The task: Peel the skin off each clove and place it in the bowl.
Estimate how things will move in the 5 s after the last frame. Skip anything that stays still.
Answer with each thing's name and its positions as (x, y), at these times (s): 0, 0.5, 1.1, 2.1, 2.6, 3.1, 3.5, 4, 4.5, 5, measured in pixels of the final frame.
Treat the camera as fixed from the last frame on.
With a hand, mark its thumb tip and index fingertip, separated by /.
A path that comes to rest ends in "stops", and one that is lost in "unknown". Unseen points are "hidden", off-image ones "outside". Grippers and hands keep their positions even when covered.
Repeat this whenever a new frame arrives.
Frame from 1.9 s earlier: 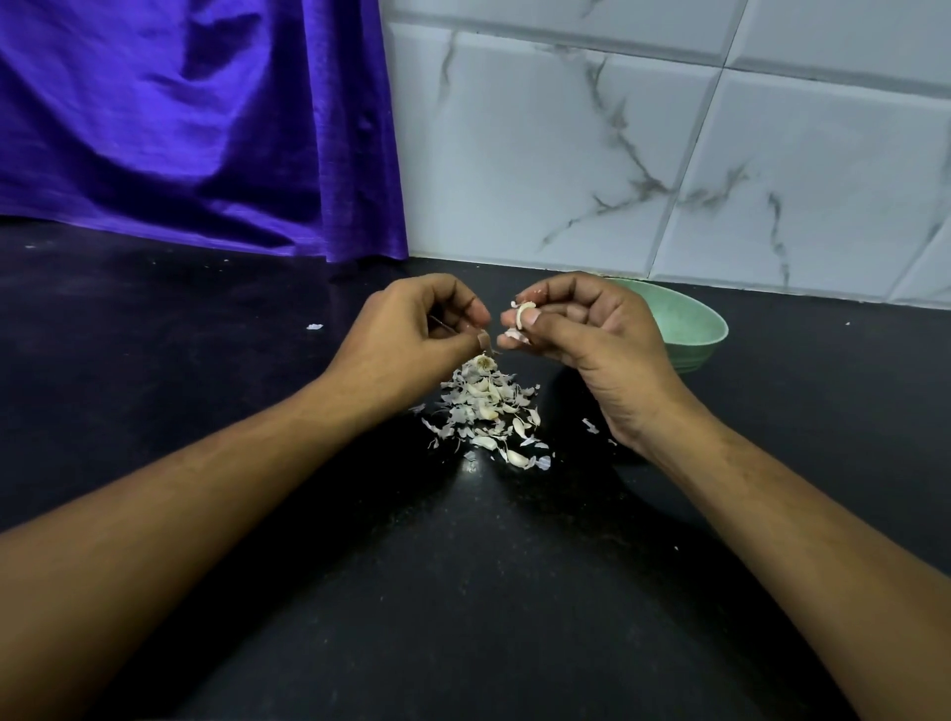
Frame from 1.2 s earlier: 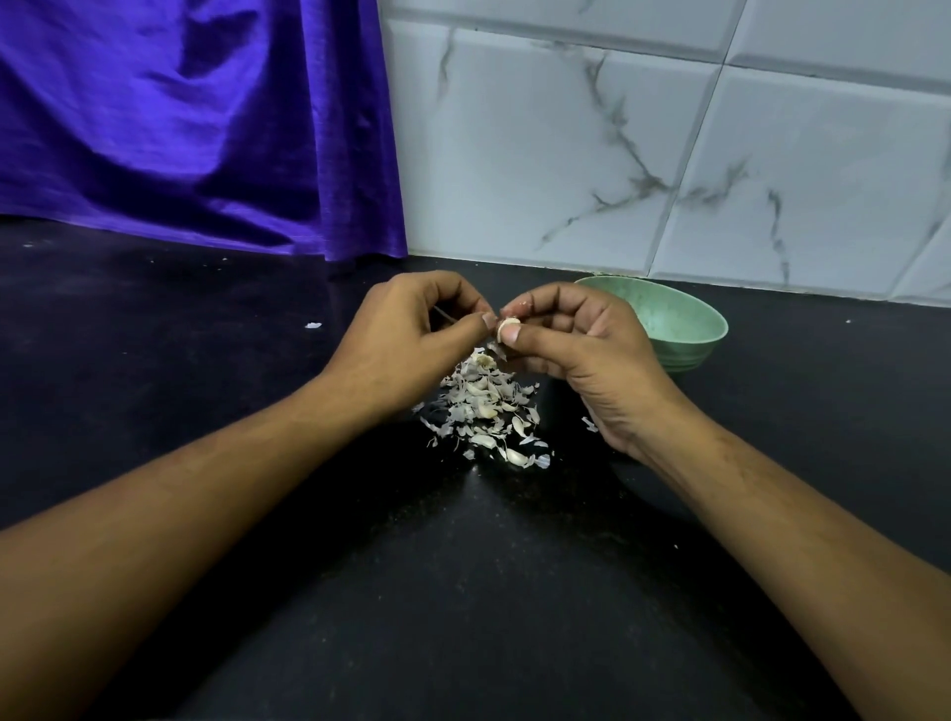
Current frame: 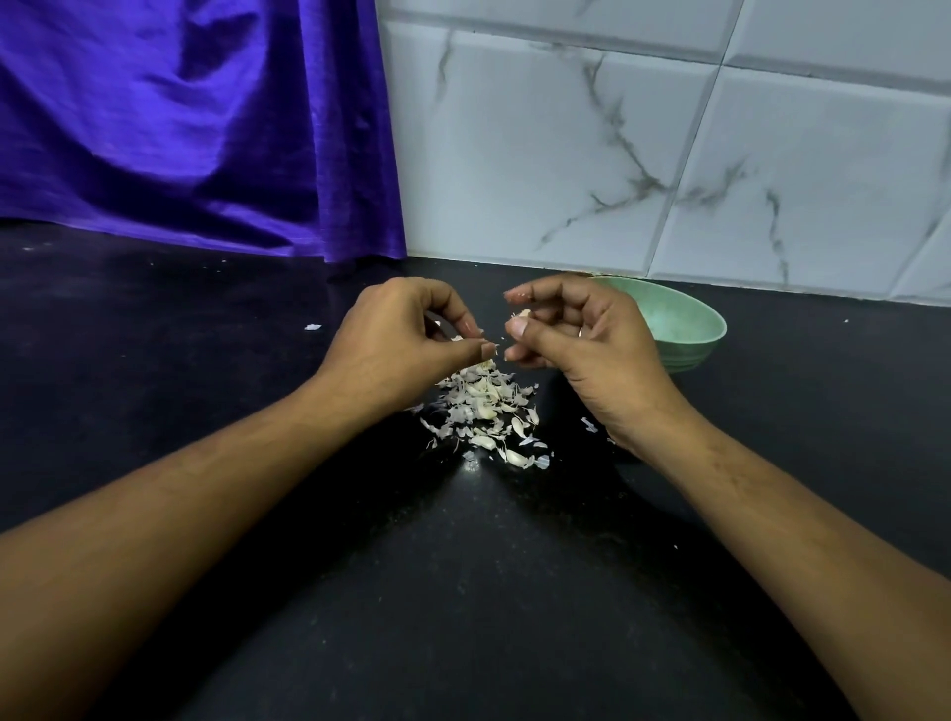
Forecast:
small garlic clove: (522, 317) (506, 327) (506, 332) (510, 308) (506, 328) stops
left hand: (494, 347)/(469, 341) (501, 317)/(489, 332) (495, 330)/(494, 341) (475, 333)/(471, 347) (498, 323)/(492, 335) (493, 328)/(495, 331) (492, 319)/(492, 323) (494, 320)/(492, 329) (493, 335)/(491, 344) (496, 331)/(497, 342)
right hand: (513, 328)/(515, 303) (505, 342)/(508, 322) (504, 344)/(514, 331) (507, 319)/(512, 304) (507, 338)/(510, 324) (506, 342)/(508, 322) (501, 344)/(499, 329) (504, 340)/(510, 328) (504, 342)/(506, 333) (511, 337)/(505, 329)

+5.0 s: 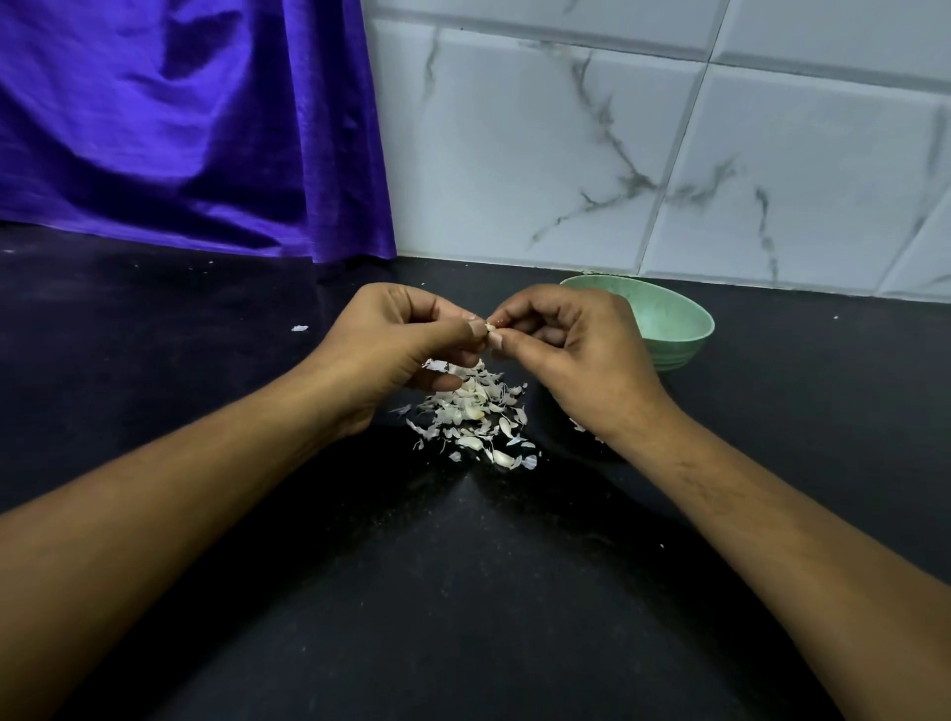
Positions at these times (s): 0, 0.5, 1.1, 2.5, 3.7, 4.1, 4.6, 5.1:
slender garlic clove: (470, 442) (470, 442) (470, 442) (470, 442) (470, 442) (467, 441) (494, 343) (488, 339)
left hand: (482, 330)/(483, 342) (469, 340)/(470, 351) (458, 303)/(449, 356) (477, 326)/(481, 335) (461, 290)/(458, 336) (464, 317)/(460, 330) (495, 322)/(481, 345) (488, 333)/(473, 344)
right hand: (497, 337)/(492, 329) (487, 344)/(483, 338) (502, 321)/(494, 303) (498, 327)/(497, 315) (481, 405)/(484, 393) (473, 444)/(469, 436) (495, 353)/(493, 352) (491, 354)/(495, 343)

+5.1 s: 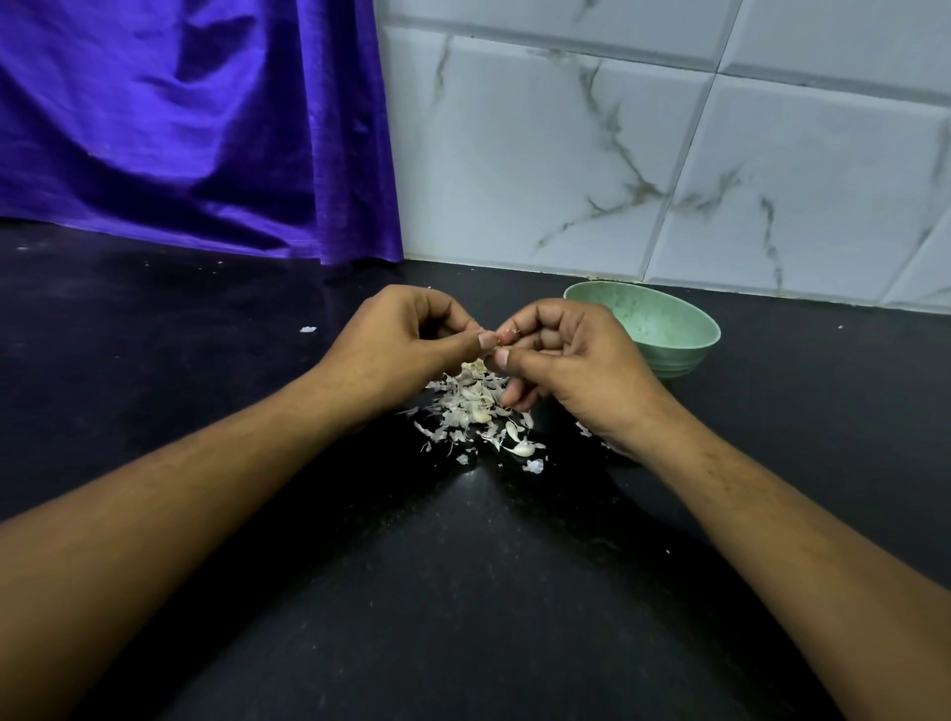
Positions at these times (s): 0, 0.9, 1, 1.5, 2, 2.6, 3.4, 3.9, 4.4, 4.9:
slender garlic clove: (496, 343) (507, 339) (508, 334) (505, 316) (483, 282) (486, 293) (505, 323) (510, 319) (511, 310) (515, 312)
left hand: (497, 337)/(481, 348) (497, 339)/(484, 337) (498, 337)/(484, 336) (498, 308)/(496, 313) (471, 281)/(485, 279) (479, 299)/(476, 290) (494, 326)/(491, 316) (500, 319)/(502, 316) (502, 310)/(505, 295) (506, 317)/(501, 312)
right hand: (499, 358)/(503, 348) (503, 354)/(501, 354) (504, 355)/(503, 354) (501, 329)/(500, 336) (505, 341)/(505, 346) (508, 335)/(516, 321) (509, 330)/(503, 330) (513, 331)/(513, 334) (509, 323)/(508, 326) (505, 329)/(502, 330)

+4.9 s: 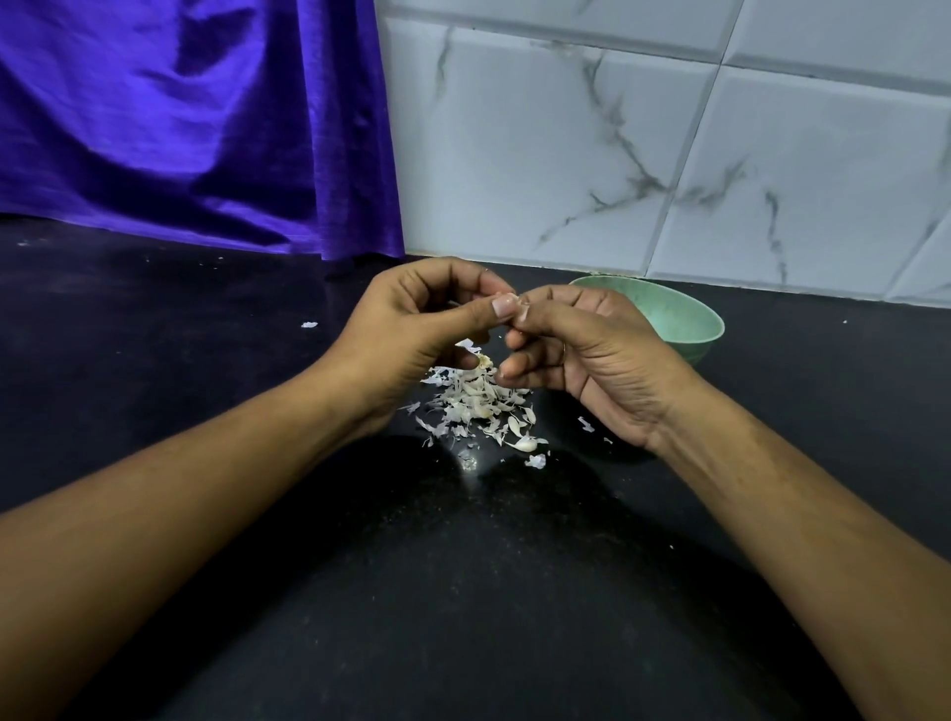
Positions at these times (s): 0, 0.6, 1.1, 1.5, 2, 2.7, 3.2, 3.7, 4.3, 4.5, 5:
slender garlic clove: (517, 306) (516, 309) (490, 275) (478, 284) (478, 293) (498, 311) (502, 318) (510, 327) (498, 320) stops
left hand: (508, 311)/(503, 306) (510, 309)/(505, 303) (484, 284)/(491, 269) (471, 286)/(480, 275) (473, 288)/(485, 281) (505, 320)/(501, 299) (505, 326)/(500, 308) (507, 336)/(503, 315) (495, 319)/(503, 308) (492, 317)/(497, 304) (506, 314)/(497, 311)
right hand: (507, 323)/(504, 324) (511, 326)/(498, 322) (511, 314)/(504, 315) (505, 339)/(512, 330) (506, 337)/(510, 315) (501, 340)/(511, 326) (508, 331)/(510, 322) (508, 331)/(512, 331) (529, 298)/(528, 301) (497, 336)/(512, 312) (499, 336)/(505, 321)

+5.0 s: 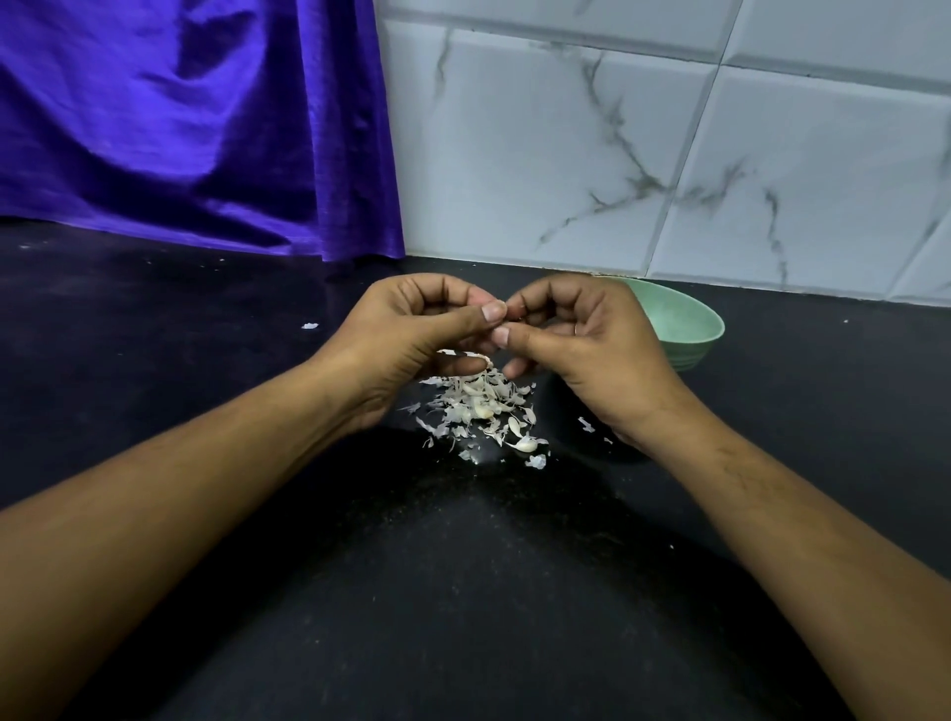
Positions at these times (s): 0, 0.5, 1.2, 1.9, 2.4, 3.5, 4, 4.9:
slender garlic clove: (501, 315) (502, 308) (512, 299) (506, 316) (506, 316) (510, 309) (504, 317) (510, 308)
right hand: (498, 337)/(504, 321) (500, 331)/(495, 319) (511, 311)/(520, 307) (506, 331)/(514, 314) (511, 329)/(522, 317) (518, 319)/(517, 304) (508, 328)/(508, 312) (508, 320)/(507, 305)

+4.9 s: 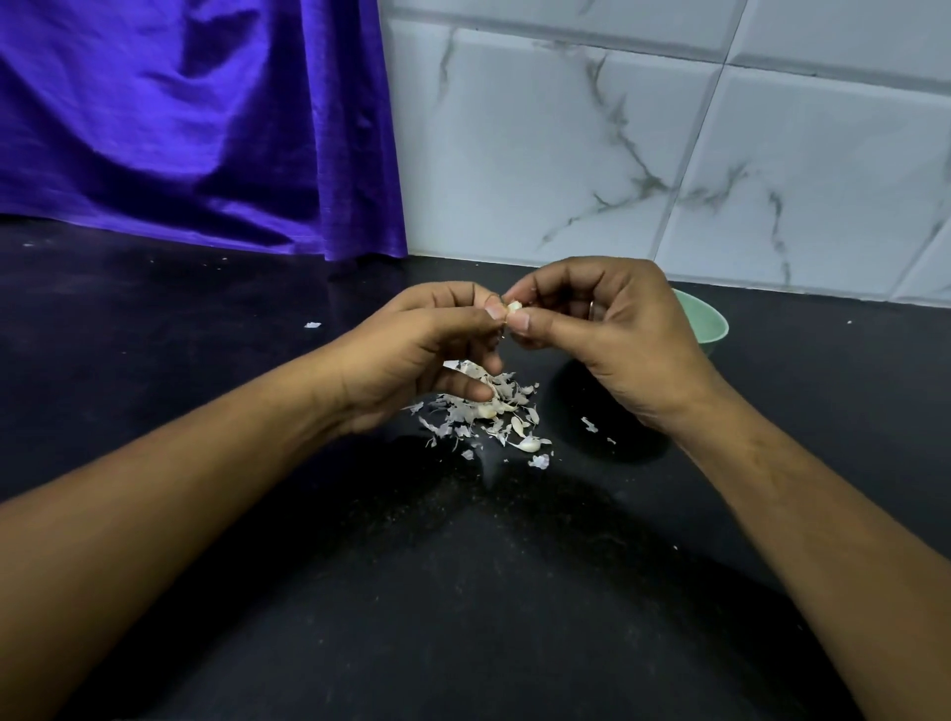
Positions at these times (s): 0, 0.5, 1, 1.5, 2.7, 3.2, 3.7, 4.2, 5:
slender garlic clove: (514, 308) (516, 306) (518, 302) (510, 319) (500, 329) (507, 319) (544, 286) (544, 282) hidden
left hand: (508, 319)/(514, 322) (474, 297)/(477, 318) (503, 313)/(504, 306) (505, 312)/(508, 307) (499, 329)/(487, 338) (481, 320)/(473, 333) (463, 309)/(469, 336) (488, 311)/(467, 301) (496, 335)/(485, 315)
right hand: (512, 320)/(511, 305) (519, 317)/(514, 298) (525, 314)/(519, 301) (516, 330)/(516, 322) (507, 342)/(493, 328) (511, 323)/(497, 318) (533, 300)/(528, 290) (540, 293)/(540, 285) (598, 261)/(611, 260)

